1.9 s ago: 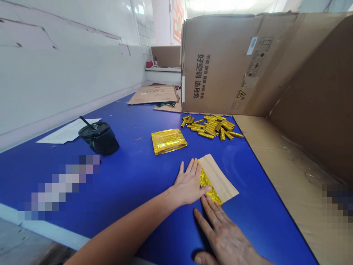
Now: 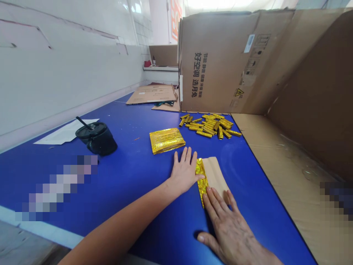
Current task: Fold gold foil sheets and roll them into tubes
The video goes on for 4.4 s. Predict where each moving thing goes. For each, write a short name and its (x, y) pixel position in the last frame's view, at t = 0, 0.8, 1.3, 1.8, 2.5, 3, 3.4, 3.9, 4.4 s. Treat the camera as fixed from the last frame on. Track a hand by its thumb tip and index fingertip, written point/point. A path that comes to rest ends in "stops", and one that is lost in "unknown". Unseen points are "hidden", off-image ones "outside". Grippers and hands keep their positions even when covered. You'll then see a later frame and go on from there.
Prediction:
gold foil sheet with tan paper backing: (212, 183) (212, 191) (209, 191) (209, 191) (205, 191) (202, 186) stops
left hand: (204, 173)/(196, 154) (210, 191)/(207, 175) (200, 189)/(208, 180) (201, 190)/(209, 180) (214, 218)/(204, 186) (218, 208)/(204, 185) (201, 190)/(202, 188) (195, 193)/(201, 189) (195, 196)/(202, 187)
right hand: (197, 236)/(200, 197) (206, 166)/(202, 163) (211, 164)/(212, 168) (216, 169)/(216, 168) (230, 188)/(218, 174) (221, 186)/(217, 188) (216, 182)/(220, 187) (214, 175)/(218, 177) (213, 174)/(217, 176)

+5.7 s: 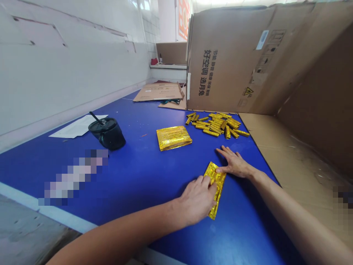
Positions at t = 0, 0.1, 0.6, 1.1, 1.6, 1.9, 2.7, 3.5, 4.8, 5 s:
left hand: (216, 203)/(217, 188) (215, 203)/(216, 193) (213, 208)/(212, 192) (214, 208)/(217, 191) (217, 214)/(214, 194) (218, 218)/(215, 193) (226, 216)/(219, 192) (233, 241)/(226, 200) (228, 261)/(230, 207) (222, 254)/(229, 216)

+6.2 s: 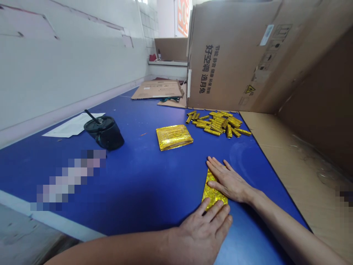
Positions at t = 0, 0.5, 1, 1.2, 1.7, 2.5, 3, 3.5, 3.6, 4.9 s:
left hand: (226, 253)/(233, 219) outside/(233, 219) outside/(229, 218) (222, 259)/(229, 221) outside/(226, 221) (208, 202)/(220, 203) (210, 197)/(219, 202) (212, 219)/(216, 204) (211, 208)/(215, 206) (212, 194)/(213, 194)
right hand: (209, 183)/(206, 163) (203, 172)/(204, 154) (203, 172)/(203, 154) (204, 171)/(206, 151) (214, 216)/(206, 186) (216, 178)/(208, 169) (233, 218)/(215, 212) (231, 213)/(221, 209) (230, 213)/(220, 208) (227, 193)/(227, 201)

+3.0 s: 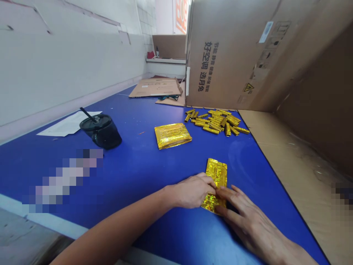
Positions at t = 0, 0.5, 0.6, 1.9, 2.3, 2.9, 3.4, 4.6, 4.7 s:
left hand: (209, 195)/(218, 200) (211, 217)/(215, 202) (210, 207)/(214, 204) (211, 193)/(212, 192) (210, 189)/(209, 187) (207, 191)/(210, 185) (212, 189)/(220, 187) (214, 197)/(223, 192) (214, 198)/(223, 191)
right hand: (231, 216)/(214, 210) (230, 211)/(220, 207) (229, 211)/(219, 206) (226, 191)/(226, 199) (227, 190)/(226, 196) (226, 188)/(223, 191) (227, 188)/(222, 189) (227, 187)/(225, 190) (228, 185)/(225, 185)

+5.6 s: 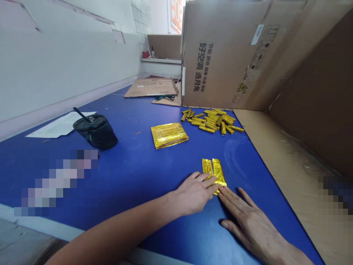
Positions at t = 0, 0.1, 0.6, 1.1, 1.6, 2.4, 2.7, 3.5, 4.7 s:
gold foil sheet with tan paper backing: (213, 177) (213, 177) (214, 177) (213, 177) (214, 177) (215, 178) (214, 178) (217, 185) (222, 186)
left hand: (214, 198)/(220, 187) (217, 207)/(219, 186) (219, 238)/(216, 193) (221, 240)/(217, 192) (223, 231)/(218, 183) (224, 224)/(218, 189) (223, 231)/(215, 191) (218, 209)/(210, 187) (228, 242)/(218, 191)
right hand: (224, 221)/(215, 193) (224, 221)/(215, 193) (225, 222)/(218, 192) (224, 223)/(217, 192) (225, 227)/(217, 190) (226, 230)/(215, 198) (225, 221)/(214, 198) (227, 190)/(213, 180) (218, 203)/(207, 187)

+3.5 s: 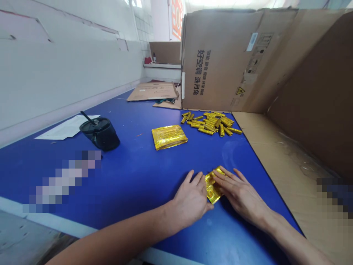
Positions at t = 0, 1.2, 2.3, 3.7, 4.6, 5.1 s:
left hand: (215, 208)/(208, 186) (223, 238)/(215, 190) (225, 258)/(215, 200) (209, 194)/(206, 183) (207, 190)/(212, 178) (205, 190)/(212, 179)
right hand: (224, 189)/(211, 180) (215, 201)/(204, 185) (209, 210)/(203, 181) (211, 202)/(208, 177) (223, 200)/(214, 185) (223, 202)/(212, 186)

